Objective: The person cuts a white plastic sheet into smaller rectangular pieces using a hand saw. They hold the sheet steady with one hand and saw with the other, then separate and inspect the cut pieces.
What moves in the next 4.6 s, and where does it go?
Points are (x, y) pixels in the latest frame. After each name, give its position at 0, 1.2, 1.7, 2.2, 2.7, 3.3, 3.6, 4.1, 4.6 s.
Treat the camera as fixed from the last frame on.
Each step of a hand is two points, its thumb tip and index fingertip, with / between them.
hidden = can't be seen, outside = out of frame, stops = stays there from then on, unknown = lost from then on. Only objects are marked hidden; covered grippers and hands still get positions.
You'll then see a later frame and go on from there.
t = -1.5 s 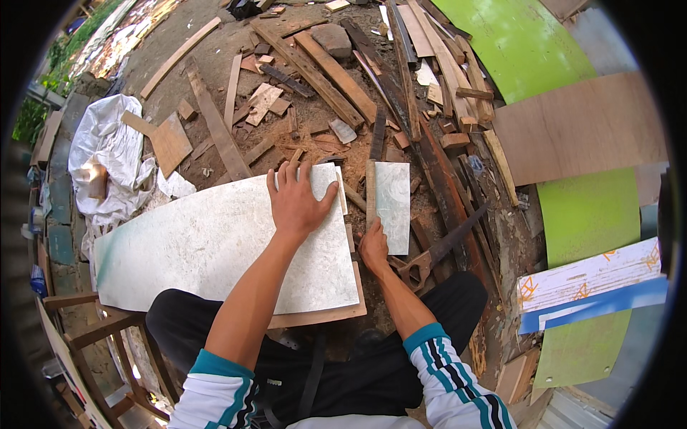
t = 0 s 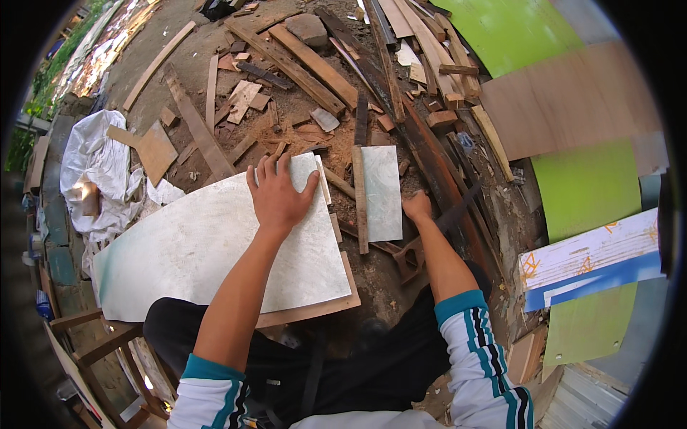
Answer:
large white plastic sheet: (223, 245) (242, 249) (254, 253) (250, 253) (247, 246) (259, 249) (257, 274) (152, 345) (152, 345)
small rectangular white plastic piece: (382, 193) (382, 193) (382, 193) (382, 193) (382, 193) (377, 191) (398, 179) (343, 211) (348, 211)
light brown wooden stick: (360, 199) (360, 199) (360, 199) (360, 199) (360, 199) (356, 199) (373, 184) (310, 228) (315, 224)
dark brown wooden stick: hidden (417, 234) (418, 224) (428, 202) (365, 169) (408, 178) (435, 166) (386, 177) (387, 181)
left hand: (315, 175)/(285, 154) (330, 194)/(329, 175) (343, 162)/(333, 151) (347, 178)/(342, 165) (348, 181)/(347, 171) (348, 183)/(347, 175) (343, 162)/(335, 151) (280, 137)/(289, 134) (308, 146)/(297, 148)
right hand: (403, 200)/(415, 192) (420, 274)/(429, 263) (422, 260)/(429, 248) (416, 231)/(427, 223) (364, 196)/(382, 197) (392, 196)/(406, 187) (413, 187)/(420, 178) (369, 206)/(379, 189) (373, 208)/(383, 190)

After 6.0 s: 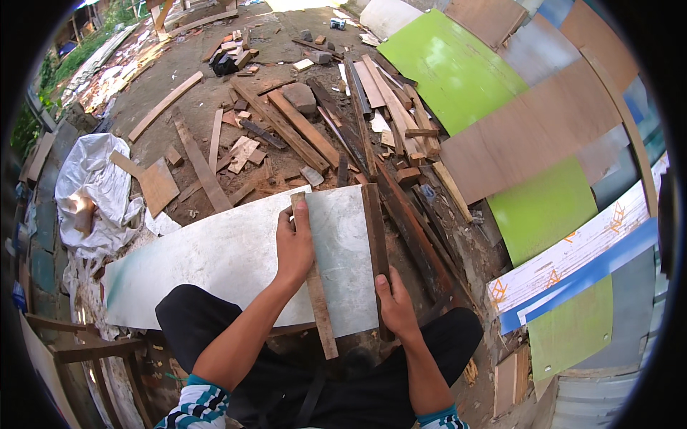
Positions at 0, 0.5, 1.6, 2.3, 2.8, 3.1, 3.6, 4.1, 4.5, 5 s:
small rectangular white plastic piece: (343, 261) (341, 258) (374, 276) (372, 275) (371, 278) (391, 276) (364, 263) (350, 279) (362, 239) (376, 225)
light brown wooden stick: (315, 279) (306, 281) (339, 294) (342, 281) (343, 284) (383, 287) (307, 242) (299, 274) (353, 242) (380, 268)
dark brown wooden stick: (378, 257) (378, 256) (412, 292) (408, 285) (409, 286) (440, 295) (349, 329) (336, 367) (399, 272) (420, 227)
left hand: (301, 202)/(306, 211) (297, 206)/(304, 210) (361, 282)/(320, 222) (351, 263)/(326, 215) (354, 262)/(324, 217) (364, 287)/(318, 216) (249, 237)/(329, 233) (225, 274)/(321, 250) (268, 231)/(309, 213) (350, 185)/(344, 186)
right hand: (380, 276)/(379, 264) (379, 280)/(385, 256) (403, 311)/(411, 274) (401, 300)/(416, 263) (399, 302)/(417, 267) (420, 318)/(453, 282) (387, 297)/(395, 292) (365, 318)/(376, 319) (386, 287)/(416, 260) (402, 234)/(435, 211)

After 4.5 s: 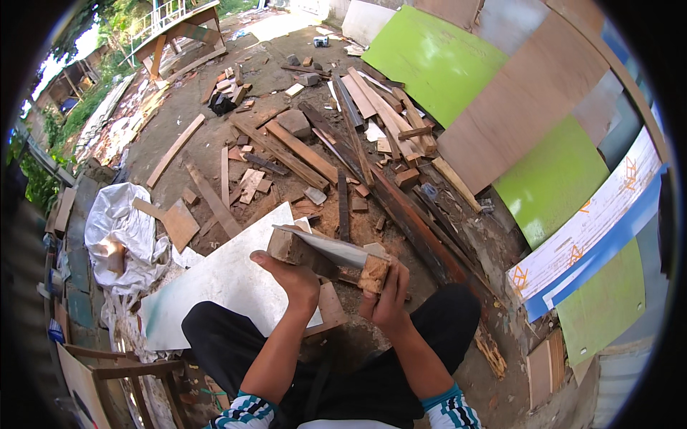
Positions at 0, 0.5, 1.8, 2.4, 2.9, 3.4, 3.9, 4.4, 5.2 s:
small rectangular white plastic piece: (333, 249) (348, 235) (345, 266) (349, 263) (315, 291) (328, 272) (343, 279) (352, 282) (380, 280)
light brown wooden stick: (301, 253) (324, 266) (294, 238) (321, 257) (343, 271) (335, 245) (331, 249) (330, 255) hidden
dark brown wooden stick: (374, 275) (393, 229) (387, 261) (416, 279) (381, 281) (349, 287) (378, 294) (390, 293) (426, 256)
left hand: (245, 252)/(286, 233) (307, 205)/(312, 205) (295, 225)/(306, 220) (289, 207)/(317, 204) (299, 213)/(330, 227) (289, 227)/(340, 232) (294, 246)/(338, 236) (311, 264)/(334, 240) (334, 236)/(352, 230)
right hand: (364, 289)/(387, 261) (376, 239)/(405, 212) (371, 263)/(387, 237) (414, 267)/(403, 249) (367, 271)/(369, 260) (347, 309)/(357, 270) (353, 315)/(377, 277) (378, 311)/(392, 275) (428, 269)/(418, 247)

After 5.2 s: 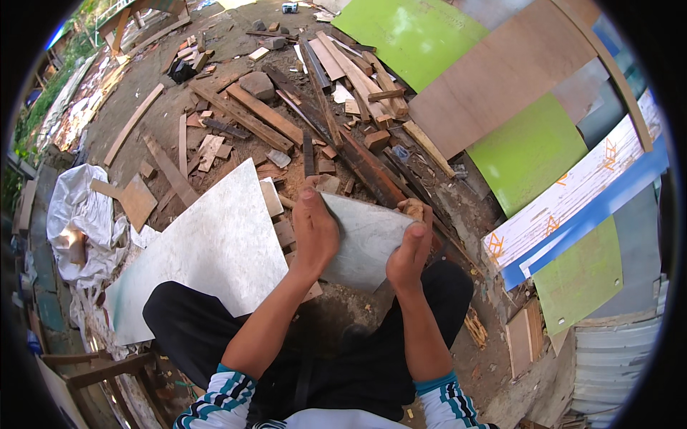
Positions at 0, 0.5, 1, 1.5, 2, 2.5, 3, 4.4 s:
small rectangular white plastic piece: (362, 241) (372, 230) (374, 229) (368, 233) (363, 237) (363, 236) (352, 245) (349, 253)
light brown wooden stick: hidden hidden hidden (331, 313) (326, 313) (327, 313) (314, 317) (316, 294)
dark brown wooden stick: (414, 212) (420, 182) (408, 234) (395, 278) (383, 314) (380, 314) (379, 321) (389, 295)
left hand: (307, 189)/(325, 185) (339, 157)/(346, 181) (352, 153)/(350, 169) (357, 155)/(347, 143) (347, 160)/(344, 161) (349, 159)/(345, 157) (341, 175)/(332, 172) (313, 220)/(307, 219)
right hand: (421, 225)/(403, 203) (426, 190)/(413, 176) (422, 180)/(410, 175) (411, 170)/(404, 167) (399, 173)/(394, 169) (401, 172)/(394, 167) (383, 186)/(375, 183) (356, 210)/(348, 214)

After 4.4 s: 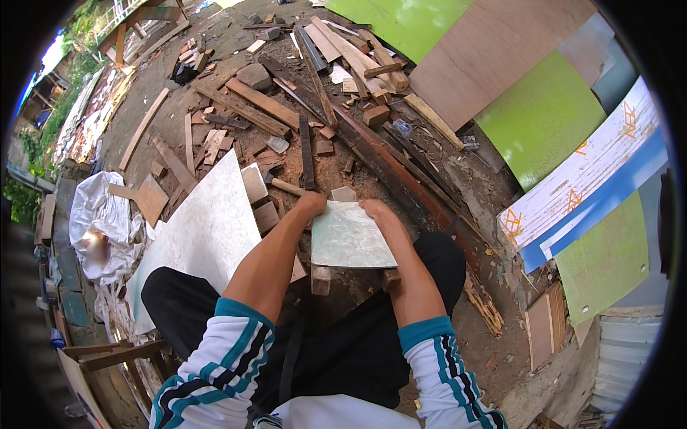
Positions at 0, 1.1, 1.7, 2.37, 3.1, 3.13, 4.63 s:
small rectangular white plastic piece: (350, 236) (362, 204) (366, 199) (354, 211) (361, 188) (361, 188) (331, 195)
light brown wooden stick: (321, 279) (322, 275) (309, 243) (297, 211) (335, 243) (335, 244) (381, 191)
dark brown wooden stick: (392, 279) hidden (396, 141) (390, 199) (400, 195) (400, 195) (386, 174)
left hand: (315, 204)/(311, 204) (353, 130)/(336, 133) (338, 143)/(327, 138) (299, 178)/(310, 185) (310, 195)/(320, 207) (308, 196)/(317, 207) (303, 188)/(309, 195)
right hand: (354, 192)/(348, 196) (402, 141)/(396, 132) (396, 148)/(403, 125) (370, 206)/(383, 192) (391, 195)/(400, 191) (390, 195)/(399, 191) (365, 168)/(385, 155)

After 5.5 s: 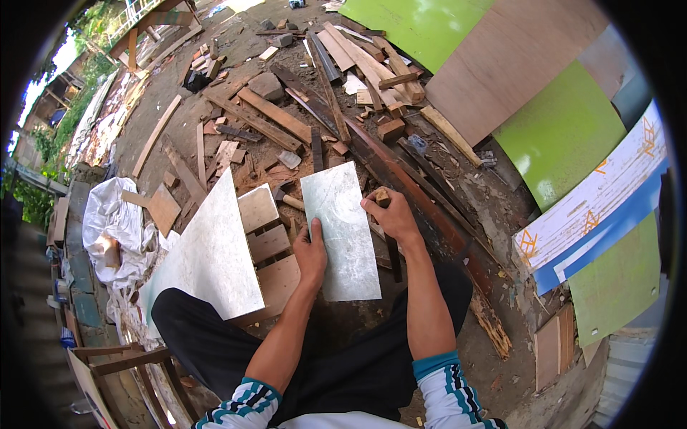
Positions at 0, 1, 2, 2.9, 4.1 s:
large white plastic sheet: (209, 257) (209, 257) (209, 257) (209, 257) (195, 266)
small rectangular white plastic piece: (341, 232) (344, 236) (342, 234) (341, 228) (313, 187)
dark brown wooden stick: (390, 238) (387, 232) (405, 229) hidden hidden
left hand: (316, 219)/(321, 226) (318, 219)/(325, 227) (315, 219)/(322, 226) (310, 223)/(324, 221) (258, 306)/(258, 275)
right hand: (365, 202)/(369, 203) (379, 186)/(378, 194) (397, 177)/(404, 187) (362, 215)/(367, 214) (340, 181)/(339, 173)

